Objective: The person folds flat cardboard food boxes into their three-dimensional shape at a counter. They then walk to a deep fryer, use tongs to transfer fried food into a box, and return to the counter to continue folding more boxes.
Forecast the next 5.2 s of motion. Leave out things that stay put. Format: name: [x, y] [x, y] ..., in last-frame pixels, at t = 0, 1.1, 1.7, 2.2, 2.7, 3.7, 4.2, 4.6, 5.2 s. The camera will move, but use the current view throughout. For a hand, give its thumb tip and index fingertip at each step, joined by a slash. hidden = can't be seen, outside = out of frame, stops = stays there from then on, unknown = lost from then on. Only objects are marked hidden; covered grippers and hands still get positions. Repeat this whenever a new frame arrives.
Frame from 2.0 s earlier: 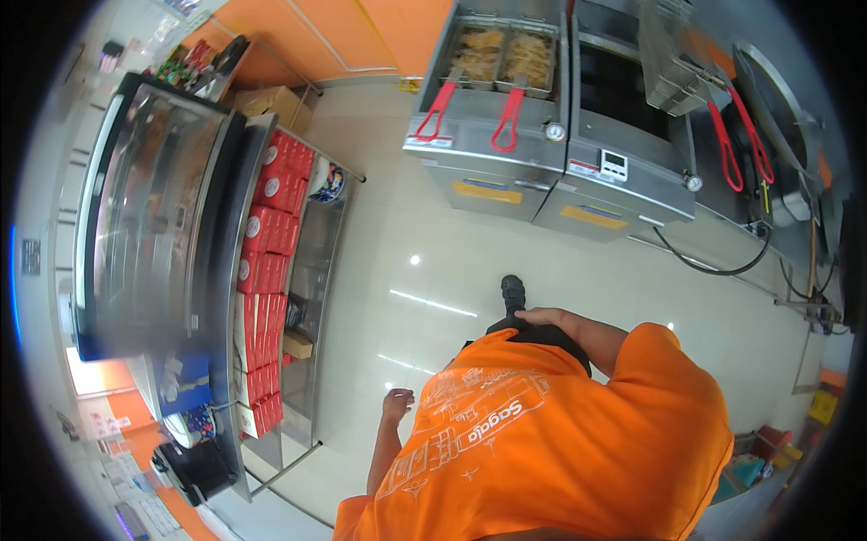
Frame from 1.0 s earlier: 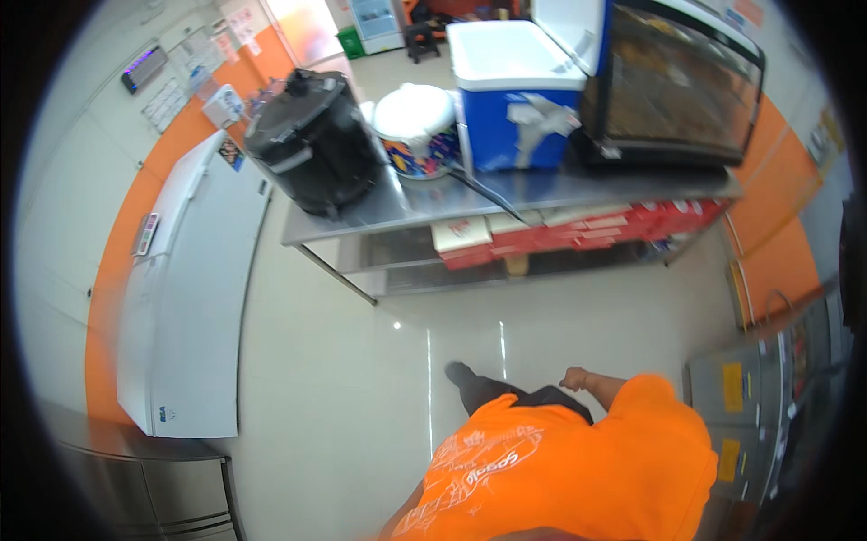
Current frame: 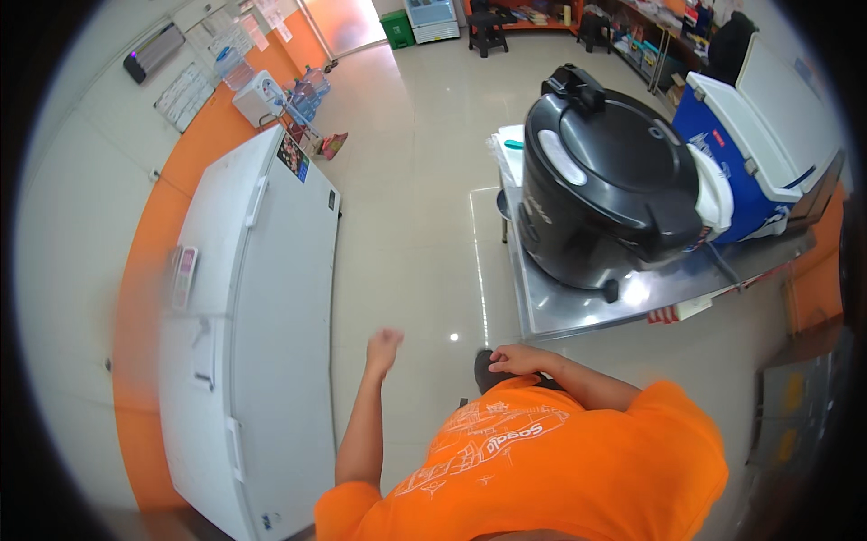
right hand: [491, 370]/[493, 360] [461, 221]/[468, 231] [499, 87]/[504, 93] [512, 75]/[515, 79] [533, 69]/[535, 74] [550, 9]/[551, 11] outside outside outside

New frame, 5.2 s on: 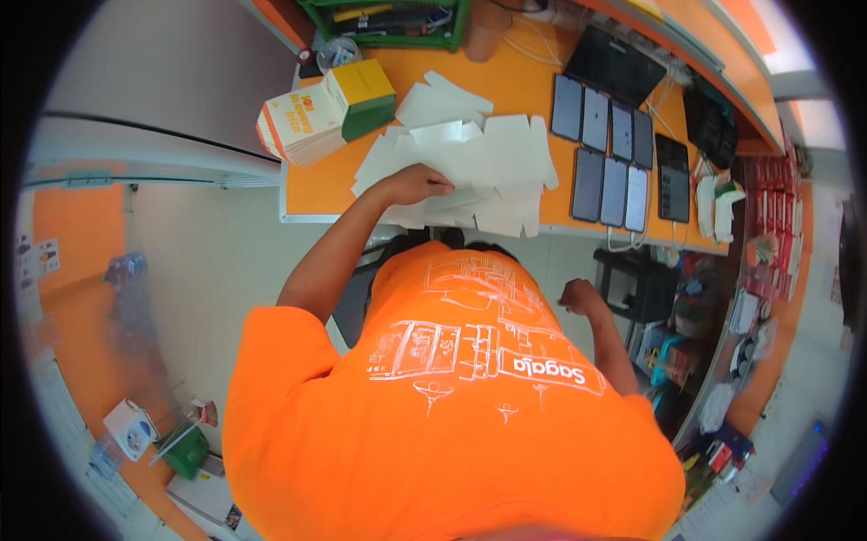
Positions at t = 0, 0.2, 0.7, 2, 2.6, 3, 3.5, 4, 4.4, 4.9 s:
yellow, green and orange cardboard food box: [458, 162] [459, 161] [462, 165] [531, 242] [545, 213] [557, 207] [539, 203] [521, 212] [533, 208] [544, 249]
left hand: [448, 191]/[447, 190] [447, 176]/[442, 175] [439, 187]/[425, 168] [487, 164]/[471, 148] [533, 196]/[529, 172] [534, 182]/[539, 166] [521, 172]/[522, 159] [509, 187]/[503, 172] [518, 177]/[510, 171] [540, 200]/[535, 193]
right hand: [562, 299]/[568, 294] [532, 246]/[538, 247] [463, 171]/[461, 171] [543, 190]/[545, 175] [551, 192]/[562, 190] [559, 188]/[565, 182] [547, 179]/[552, 170] [516, 188]/[514, 168] [536, 187]/[538, 179] [539, 208]/[532, 202]

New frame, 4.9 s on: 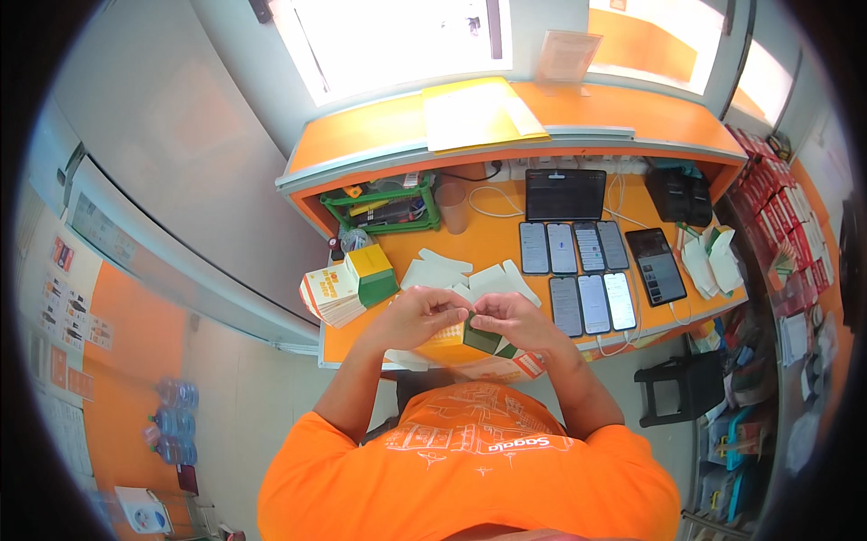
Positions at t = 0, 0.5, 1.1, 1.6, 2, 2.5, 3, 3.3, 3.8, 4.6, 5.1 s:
yellow, green and orange cardboard food box: [470, 344] [455, 355] [474, 394] [464, 291] [475, 308] [477, 316] [465, 302] [461, 286] [483, 269] [470, 289] [468, 280]
left hand: [464, 312]/[467, 310] [453, 331]/[466, 333] [474, 376]/[489, 375] [447, 283]/[450, 276] [468, 291]/[466, 280] [475, 300]/[475, 287] [468, 298]/[464, 284] [449, 278]/[447, 270] [492, 320]/[492, 298] [484, 293]/[487, 286] [470, 296]/[474, 284]
right hand: [474, 321]/[472, 319] [471, 341]/[472, 332] [486, 378]/[482, 372] [470, 324]/[490, 290] [499, 307]/[500, 292] [494, 306]/[490, 293] [480, 310]/[482, 297] [462, 313]/[479, 299] [499, 291]/[497, 286] [501, 294]/[499, 286] [491, 305]/[491, 295]

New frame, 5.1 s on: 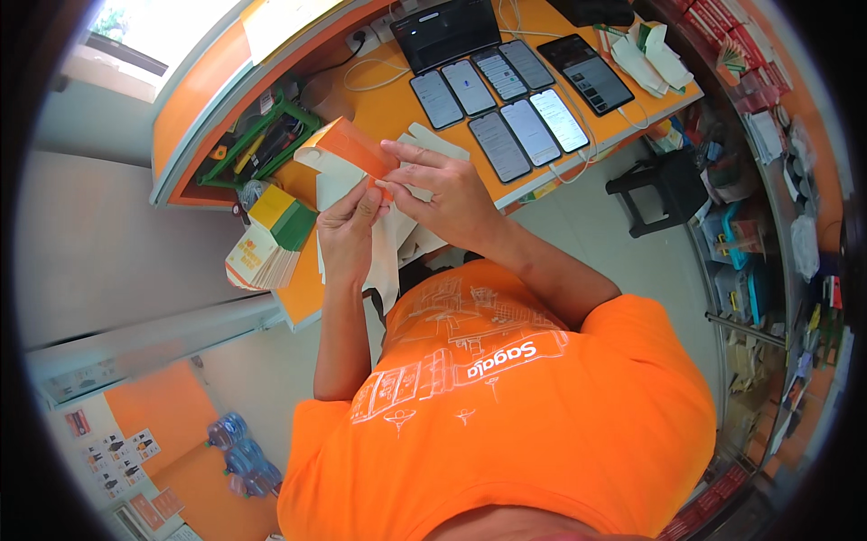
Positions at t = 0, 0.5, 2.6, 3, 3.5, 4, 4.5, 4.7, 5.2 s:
yellow, green and orange cardboard food box: [358, 176] [352, 179] [331, 223] [330, 254] [329, 257] [318, 245] [310, 198] [319, 193] [345, 191]
left hand: [372, 191]/[372, 175] [363, 200]/[369, 174] [333, 197]/[347, 193] [362, 214]/[355, 211] [354, 231]/[345, 227] [334, 227]/[327, 219] [341, 195]/[332, 194] [360, 215]/[348, 203] [367, 208]/[361, 204]
right hand: [395, 192]/[391, 180] [394, 204]/[386, 187] [392, 209]/[390, 196] [389, 202]/[384, 197] [375, 198]/[374, 193] [363, 194]/[358, 183] [371, 176]/[355, 179] [354, 195]/[356, 162] [368, 183]/[362, 168]

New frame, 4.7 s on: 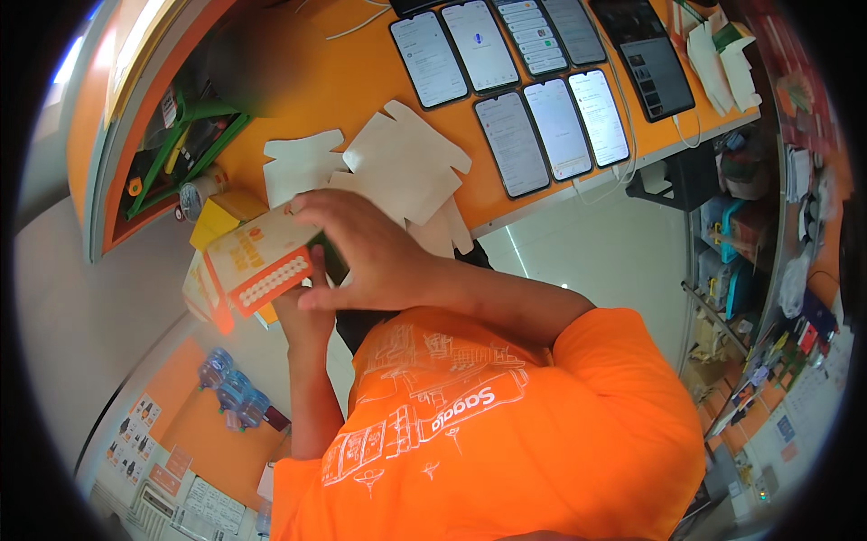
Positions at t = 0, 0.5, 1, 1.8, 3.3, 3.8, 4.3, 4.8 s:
yellow, green and orange cardboard food box: [264, 264] [298, 236] [284, 247] [280, 261] [348, 293] [364, 322] [369, 330] [365, 348]
left hand: [322, 260]/[304, 242] [329, 252]/[321, 234] [283, 246]/[283, 243] [280, 258]/[275, 248] [278, 299]/[275, 294] [332, 336]/[327, 317] [339, 341]/[333, 328] [356, 369]/[354, 349]
right hand: [311, 290]/[304, 226] [327, 230]/[315, 210] [309, 238]/[306, 224] [303, 253]/[295, 235] [348, 317]/[345, 299] [384, 330]/[389, 328] [387, 357]/[394, 364] [388, 354]/[397, 363]

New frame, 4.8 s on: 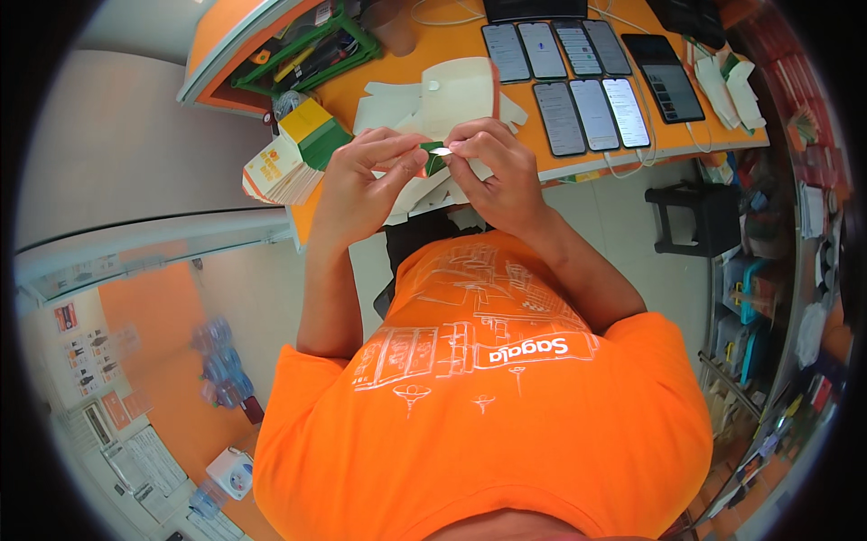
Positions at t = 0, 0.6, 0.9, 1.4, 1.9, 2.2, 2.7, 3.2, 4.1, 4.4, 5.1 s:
yellow, green and orange cardboard food box: [440, 135] [441, 158] [473, 134] [466, 172] [460, 172] [467, 164] [401, 147] [368, 201] [290, 154] [299, 162] [303, 158]
left hand: [424, 156]/[426, 146] [433, 138]/[434, 118] [435, 111]/[438, 101] [427, 90]/[439, 102] [412, 74]/[429, 101] [407, 80]/[437, 106] [309, 131]/[338, 101] [345, 131]/[364, 126] [259, 168]/[251, 172] [275, 168]/[265, 164] [307, 159]/[295, 144]
right hand: [453, 156]/[463, 152] [450, 161]/[444, 153] [454, 138]/[445, 124] [478, 79]/[486, 108] [475, 66]/[478, 107] [488, 62]/[495, 105] [473, 144]/[427, 162] [409, 244]/[372, 167] [324, 141]/[285, 120] [309, 162]/[288, 131] [301, 152]/[295, 126]

